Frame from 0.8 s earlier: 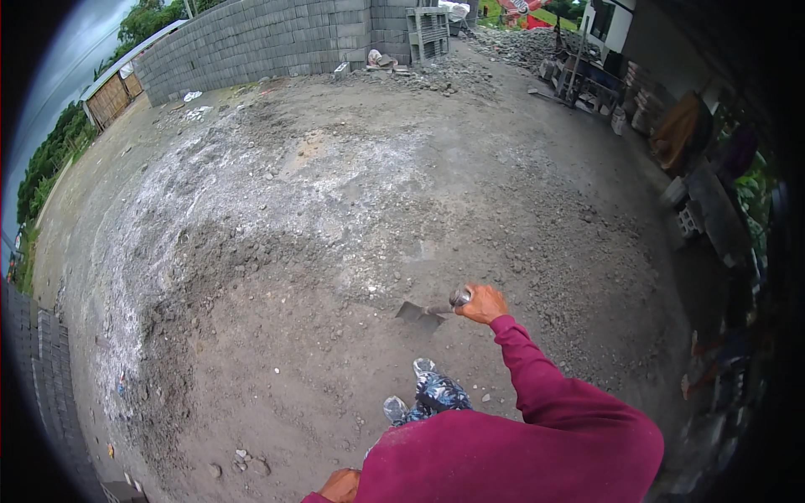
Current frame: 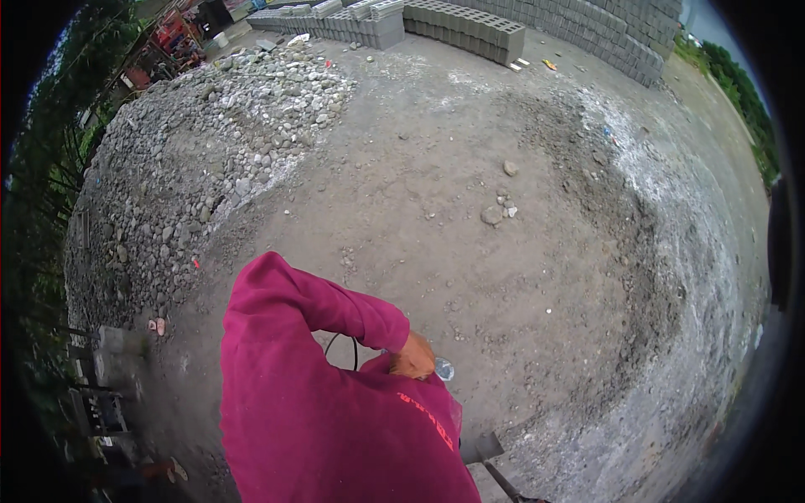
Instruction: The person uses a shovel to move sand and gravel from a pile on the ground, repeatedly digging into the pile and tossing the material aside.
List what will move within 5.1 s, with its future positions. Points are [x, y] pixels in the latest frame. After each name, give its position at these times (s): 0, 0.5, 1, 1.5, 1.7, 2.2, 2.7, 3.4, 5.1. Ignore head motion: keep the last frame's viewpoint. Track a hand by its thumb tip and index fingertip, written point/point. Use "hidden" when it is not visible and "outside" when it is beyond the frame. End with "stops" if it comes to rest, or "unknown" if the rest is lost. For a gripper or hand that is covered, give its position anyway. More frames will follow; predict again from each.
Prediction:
metal shovel with D-handle: [497, 475] [503, 466] [493, 475] [492, 477] [491, 475] [496, 479] [501, 484] [513, 489] outside
left hand: [396, 383]/[406, 375] [389, 387]/[394, 378] [403, 375]/[412, 371] [415, 372]/[424, 366] [412, 371]/[420, 364] [417, 368]/[426, 358] [430, 371]/[439, 361] [435, 362]/[439, 357] outside
right hand: outside [553, 484]/[548, 491] outside outside [509, 502]/outside [505, 502]/outside outside [507, 496]/outside outside

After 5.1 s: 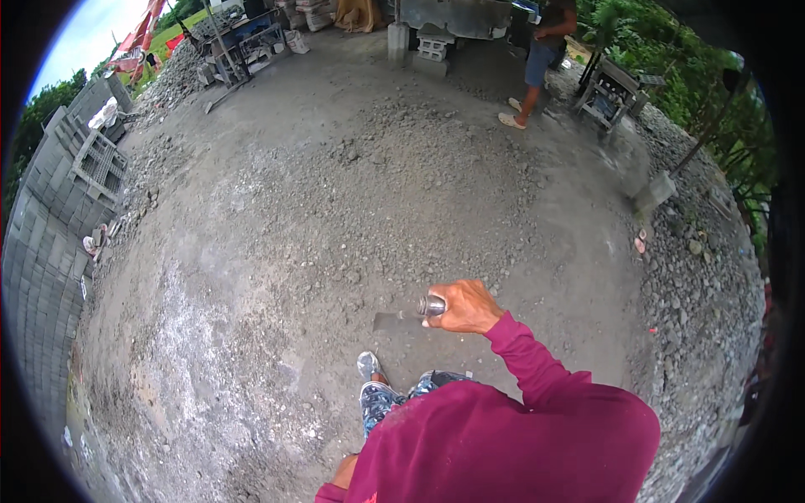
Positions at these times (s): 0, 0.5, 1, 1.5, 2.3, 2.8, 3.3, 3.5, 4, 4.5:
metal shovel with D-handle: [410, 314] [390, 291] [372, 263] [374, 219] [412, 130] [414, 158] hidden hidden hidden hidden
left hand: [380, 464]/[376, 459] [316, 441]/[318, 433] [300, 415]/[301, 408] [298, 349]/[301, 345] [293, 290]/[296, 287] [254, 267]/[254, 265] [191, 150]/[189, 163] [204, 138]/[206, 149] [177, 170]/[180, 175] [174, 134]/[174, 140]
right hand: [429, 323]/[437, 302] [402, 300]/[416, 281] [369, 239]/[384, 224] [375, 196]/[387, 187] [448, 69]/[458, 64] [456, 113]/[457, 102] [312, 151]/[319, 150] [276, 170]/[280, 172] [247, 107]/[250, 108] [221, 97]/[223, 98]

